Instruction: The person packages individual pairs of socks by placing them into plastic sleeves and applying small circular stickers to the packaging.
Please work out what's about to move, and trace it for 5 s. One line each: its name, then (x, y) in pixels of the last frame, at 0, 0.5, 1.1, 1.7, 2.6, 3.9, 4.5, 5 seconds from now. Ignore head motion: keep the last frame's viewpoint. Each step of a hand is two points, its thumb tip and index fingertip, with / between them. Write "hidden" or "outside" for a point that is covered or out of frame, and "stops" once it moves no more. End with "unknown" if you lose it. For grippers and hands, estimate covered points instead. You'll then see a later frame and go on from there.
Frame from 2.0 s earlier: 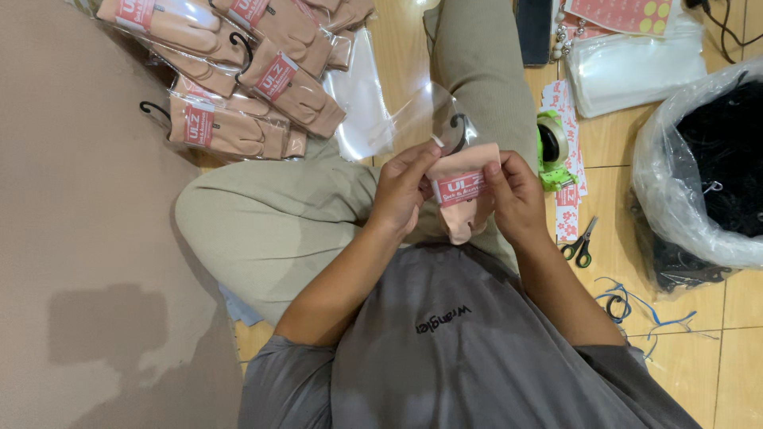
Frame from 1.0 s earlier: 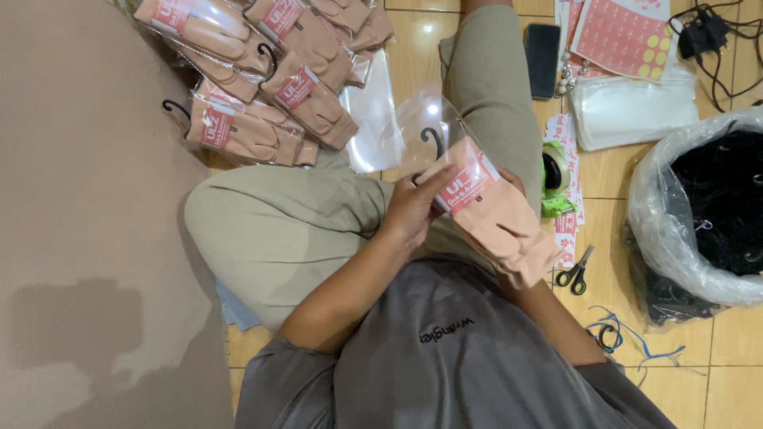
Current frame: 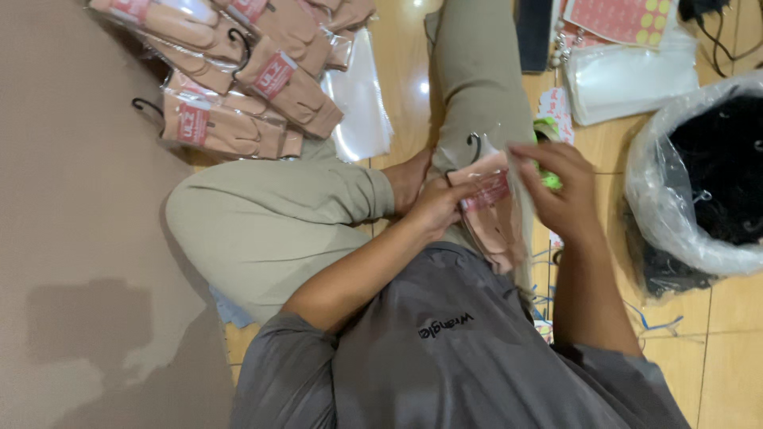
pair of beige socks in clear sleeve: (491, 209) (480, 205) (495, 192) (526, 187) (505, 169) (334, 73) stops
left hand: (476, 178)/(474, 168) (451, 143)/(451, 149) (509, 149)/(502, 130) (530, 133)/(545, 109) (490, 145)/(488, 139) (347, 105)/(339, 83) (343, 110)/(324, 100) (331, 106)/(330, 111)
right hand: (521, 170)/(520, 171) (492, 175)/(500, 166) (537, 126)/(531, 121) (588, 134)/(584, 120) (568, 193)/(565, 196) (513, 23)/(552, 15) (538, 35)/(549, 22) (547, 41)/(552, 18)

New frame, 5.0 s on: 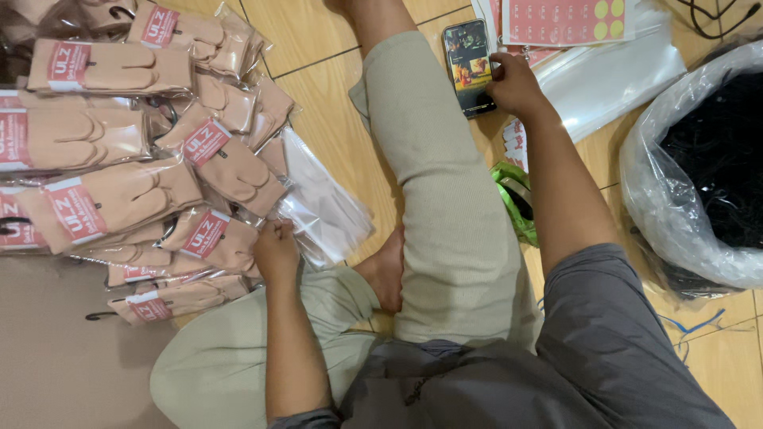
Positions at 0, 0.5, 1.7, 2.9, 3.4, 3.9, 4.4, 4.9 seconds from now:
pink sticker sheet with yellow backing: (566, 21) (566, 21) (566, 21) (566, 21) outside (429, 347) (384, 319) (406, 310)
left hand: (286, 223)/(287, 225) (312, 238)/(281, 222) (398, 257)/(385, 239) (397, 254)/(384, 238) (383, 245)/(351, 218) outside (341, 402)/(328, 399) (347, 307)/(344, 276)
right hand: (493, 86)/(493, 56) (457, 217)/(453, 194) (636, 47)/(655, 14) (575, 35)/(642, 8) (588, 62)/(584, 57) (479, 390)/(480, 339) (332, 421)/(319, 406) (305, 224)/(292, 216)

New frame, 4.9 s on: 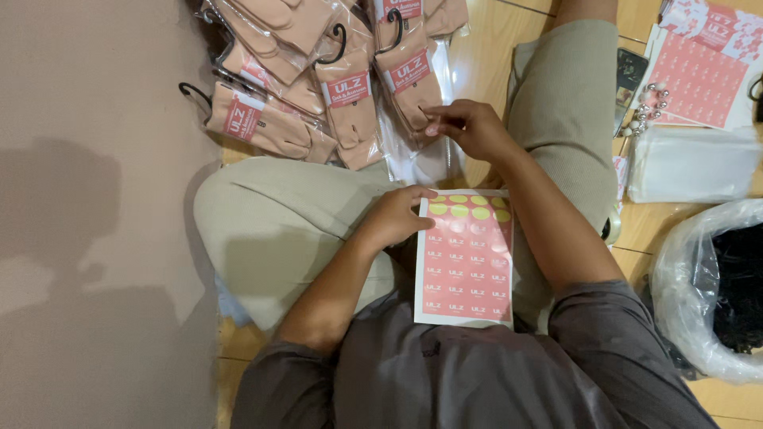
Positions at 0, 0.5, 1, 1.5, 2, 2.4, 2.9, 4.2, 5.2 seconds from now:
pair of beige socks in clear sleeve: (411, 91) (413, 94) outside outside stops
pink sticker sheet with yellow backing: (465, 256) (457, 248) (428, 186) (491, 172) (520, 240) (494, 248) (486, 245) (424, 176) (424, 176)
bunch of packaged beige socks: hidden hidden hidden hidden hidden hidden hidden (358, 52) (274, 56)
left hand: (431, 222)/(434, 195) (428, 209)/(434, 176) (409, 173)/(412, 131) (470, 203)/(472, 151) (525, 242)/(515, 232) (491, 218)/(482, 210) (451, 214)/(462, 191) (343, 63)/(317, 37) (249, 68)/(252, 49)
right hand: (438, 127)/(432, 112) (423, 113)/(434, 81) outside (542, 204)/(562, 142) (666, 227)/(670, 232) (566, 251)/(558, 263) (470, 236)/(473, 155) (371, 84)/(375, 44) (299, 97)/(288, 50)

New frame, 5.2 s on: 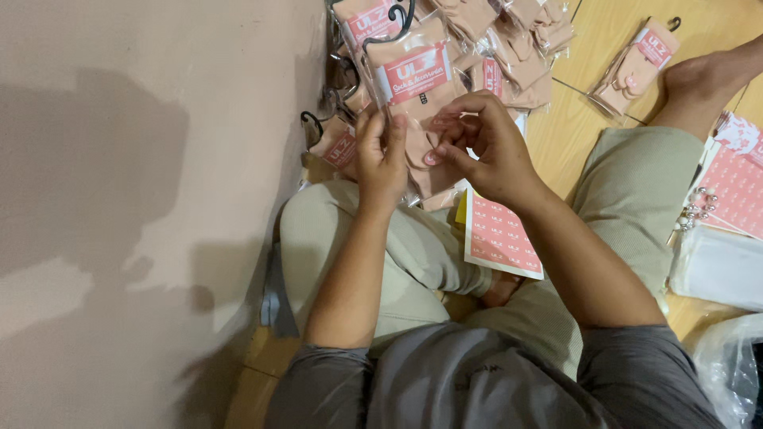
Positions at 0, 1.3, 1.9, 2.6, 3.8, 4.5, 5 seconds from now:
pink sticker sheet with yellow backing: (501, 235) (501, 235) (501, 235) (501, 235) (501, 235) (543, 188) (628, 285)
bunch of packaged beige socks: (420, 110) (475, 134) (324, 72) (457, 110) (521, 157) (659, 87) (659, 87)
left hand: (399, 116)/(399, 100) (463, 141)/(445, 121) (369, 123)/(326, 115) (435, 121)/(416, 107) (507, 164)/(476, 122) (514, 194)/(525, 144) (553, 298)/(590, 252)
right hand: (434, 148)/(444, 110) (494, 173)/(505, 123) (409, 90)/(434, 27) (477, 132)/(506, 101) (529, 180)/(593, 115) (622, 125)/(649, 97) (636, 312)/(684, 267)

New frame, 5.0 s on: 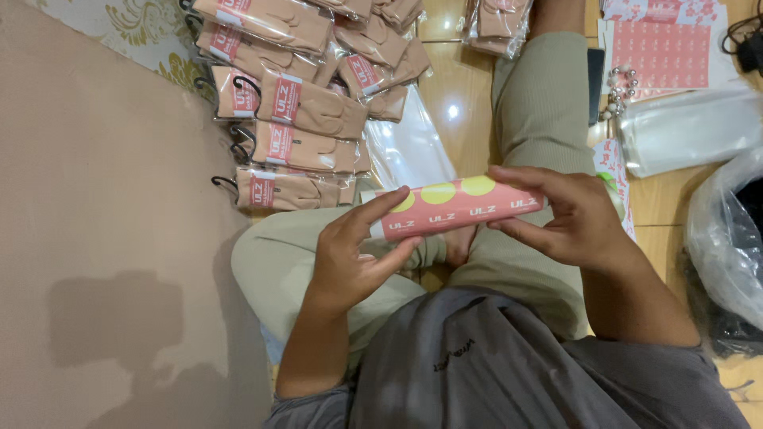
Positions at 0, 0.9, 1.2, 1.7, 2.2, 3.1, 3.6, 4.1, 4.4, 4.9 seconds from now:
pink sticker sheet with yellow backing: (459, 205) (473, 297) (461, 305) (404, 232) (423, 122) stops
bunch of packaged beige socks: hidden hidden hidden hidden (306, 159) (311, 156) (334, 191) (391, 155) (401, 92) (392, 96)
pair of beige socks in clear sleeve: hidden hidden hidden hidden hidden hidden (324, 194) (382, 143) (463, 20) outside
left hand: (413, 243)/(404, 194) (447, 263)/(439, 254) (435, 253)/(439, 235) (391, 209)/(368, 181) (319, 175)/(265, 200) (320, 153)/(294, 180) (347, 194)/(309, 171) (396, 149)/(370, 133) (384, 94)/(386, 87) (392, 94)/(373, 81)
right hand: (492, 224)/(498, 169) (513, 252)/(526, 245) (470, 237)/(494, 226) (403, 206)/(415, 131) (384, 177)/(389, 110) (424, 178)/(429, 122) (362, 213)/(342, 170) (404, 171)/(413, 141) (492, 50)/outside (450, 63)/(454, 23)

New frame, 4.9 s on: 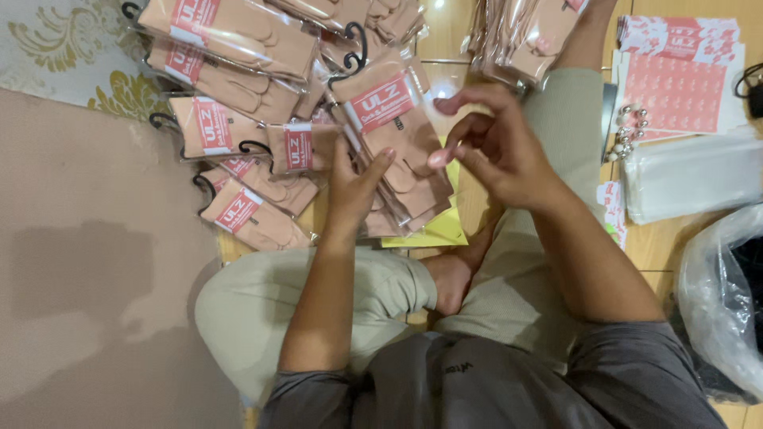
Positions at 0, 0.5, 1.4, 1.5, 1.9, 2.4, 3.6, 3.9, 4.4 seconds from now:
pink sticker sheet with yellow backing: (435, 226) (435, 226) (435, 226) (435, 226) (435, 226) (435, 226) (435, 226) (435, 226) (450, 214)
bunch of packaged beige socks: (387, 149) (383, 173) (389, 196) (388, 195) (389, 199) (405, 203) (514, 94) (546, 5) (537, 46)
pair of beige socks in clear sleeve: (393, 137) (406, 148) (509, 86) (509, 86) (509, 86) hidden hidden hidden hidden
pair of beige socks in clear sleeve: hidden hidden (412, 177) (408, 176) (422, 179) (475, 145) hidden hidden hidden
left hand: (388, 151)/(365, 126) (409, 171)/(373, 141) (418, 192)/(380, 164) (417, 192)/(379, 166) (421, 195)/(388, 170) (392, 203)/(337, 154) (513, 103)/(459, 28) (541, 57)/(552, 9) (371, 174)/(373, 180)
right hand: (462, 131)/(471, 90) (425, 183)/(431, 139) (441, 213)/(429, 180) (442, 212)/(430, 180) (432, 216)/(428, 176) (477, 190)/(564, 127) (520, 173)/(558, 151) (535, 83)/(558, 37) (462, 125)/(454, 149)

